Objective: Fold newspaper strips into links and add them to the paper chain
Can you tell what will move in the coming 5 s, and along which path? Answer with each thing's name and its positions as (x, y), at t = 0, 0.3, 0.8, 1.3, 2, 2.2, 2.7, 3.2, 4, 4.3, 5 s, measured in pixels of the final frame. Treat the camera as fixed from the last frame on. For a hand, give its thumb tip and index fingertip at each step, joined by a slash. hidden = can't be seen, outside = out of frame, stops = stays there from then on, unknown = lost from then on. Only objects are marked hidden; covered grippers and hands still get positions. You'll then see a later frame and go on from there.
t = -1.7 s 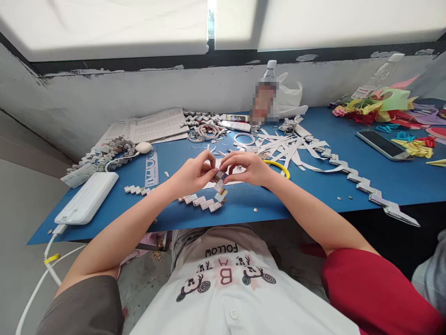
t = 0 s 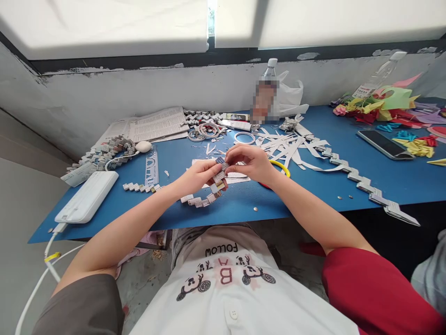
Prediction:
zigzag newspaper chain: (199, 202) (198, 200) (195, 199) (196, 197) (193, 194) (155, 188) (158, 185) (158, 186) (161, 185) (157, 186) (154, 188)
left hand: (230, 165)/(223, 179) (229, 170)/(222, 180) (228, 172)/(226, 184) (226, 169)/(219, 180) (226, 165)/(224, 173) (226, 168)/(224, 167) (223, 176)/(220, 167) (222, 171)/(218, 164) (220, 175)/(219, 169) (218, 165)/(216, 162) (217, 164)/(220, 164)
right hand: (227, 175)/(228, 165) (228, 170)/(227, 159) (219, 165)/(224, 166) (218, 166)/(224, 171) (228, 165)/(225, 166) (230, 167)/(225, 163) (222, 169)/(223, 173) (221, 166)/(226, 165) (221, 169)/(221, 172) (221, 161)/(220, 153) (217, 167)/(222, 172)

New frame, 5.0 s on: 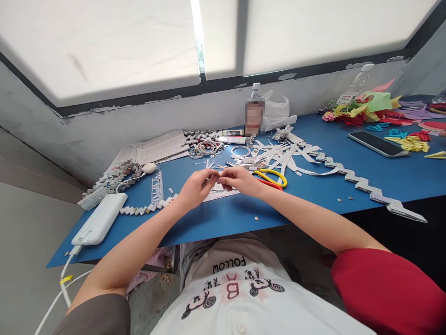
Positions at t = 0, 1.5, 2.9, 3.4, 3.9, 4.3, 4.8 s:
zigzag newspaper chain: (162, 205) (157, 206) (172, 201) stops
newspaper strip folded into a link: (228, 185) (228, 185) (213, 178) (221, 188) (223, 190) stops
left hand: (216, 178)/(220, 178) (211, 173)/(215, 166) (184, 164)/(184, 165) (224, 202)/(221, 195) (214, 191)/(216, 192) (213, 195)/(216, 197) (210, 197)/(212, 199)
right hand: (216, 181)/(222, 185) (223, 163)/(223, 171) (228, 182)/(230, 182) (231, 192)/(230, 194) (231, 187)/(234, 189) (232, 190)/(231, 193) (237, 190)/(238, 192)

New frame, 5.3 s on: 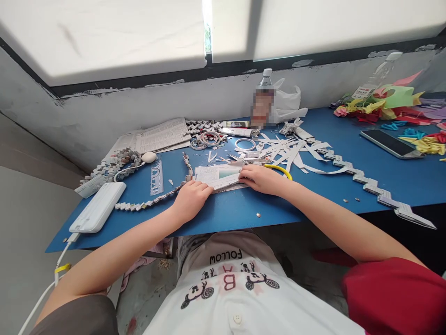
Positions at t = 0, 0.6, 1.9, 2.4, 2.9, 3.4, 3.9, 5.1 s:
newspaper strip folded into a link: (225, 185) (224, 187) (221, 185) (222, 188) (220, 186) (230, 175) (234, 189) (223, 192)
left hand: (207, 192)/(210, 194) (207, 190)/(207, 190) (205, 185)/(202, 188) (207, 197)/(221, 188) (208, 204)/(198, 192) (231, 174)/(228, 185) (229, 192)/(230, 201) (230, 190)/(220, 201)
right hand: (240, 181)/(241, 184) (241, 182)/(240, 181) (236, 179)/(240, 180) (233, 189)/(226, 189) (243, 182)/(242, 185) (234, 176)/(232, 177) (240, 188)/(239, 195) (230, 188)/(232, 191)

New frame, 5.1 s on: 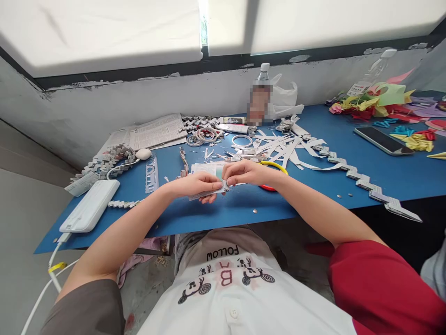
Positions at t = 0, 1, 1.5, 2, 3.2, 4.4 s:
newspaper strip folded into a link: (220, 190) (219, 190) (215, 181) (213, 152) (222, 184) (220, 171)
left hand: (226, 187)/(216, 199) (225, 190)/(225, 196) (214, 178)/(218, 177) (221, 161)/(224, 166) (226, 185)/(215, 195) (222, 176)/(221, 178)
right hand: (227, 186)/(228, 188) (220, 190)/(224, 189) (221, 180)/(230, 185) (218, 172)/(221, 179) (224, 185)/(225, 187) (225, 171)/(223, 173)

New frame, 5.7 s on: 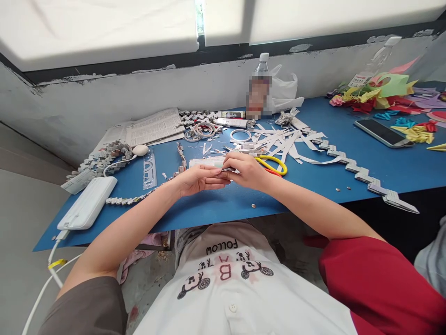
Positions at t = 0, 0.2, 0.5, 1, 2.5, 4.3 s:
zigzag newspaper chain: (141, 197) (141, 197) (141, 197) (141, 197) (170, 180) (159, 191)
newspaper strip folded into a link: (224, 171) (224, 170) (220, 172) (217, 166) (229, 156) (313, 262)
left hand: (223, 172)/(227, 173) (222, 172)/(225, 174) (222, 169)/(225, 176) (223, 163)/(216, 176) (191, 148)/(193, 139) (215, 159)/(216, 145)
right hand: (221, 172)/(222, 175) (220, 172)/(220, 174) (220, 169)/(225, 174) (219, 175)/(217, 166) (223, 162)/(216, 157) unknown

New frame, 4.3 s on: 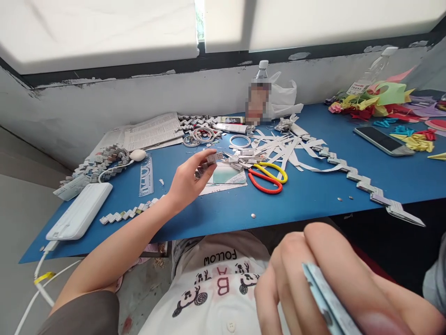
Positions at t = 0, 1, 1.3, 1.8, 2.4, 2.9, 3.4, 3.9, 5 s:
zigzag newspaper chain: (155, 202) (179, 211) (180, 211) (202, 189) (203, 189) (203, 190) (189, 202) (189, 203) (192, 206)
newspaper strip folded into a link: (325, 300) (214, 155) (214, 156) (218, 158) (221, 158) (221, 162) stops
left hand: (214, 167)/(215, 153) (211, 161)/(209, 155) (211, 159)/(209, 155) (210, 165)/(212, 158) (211, 169)/(218, 160) (216, 169)/(215, 162) (212, 159)/(209, 163) (208, 156)/(206, 161) (213, 159)/(212, 164)

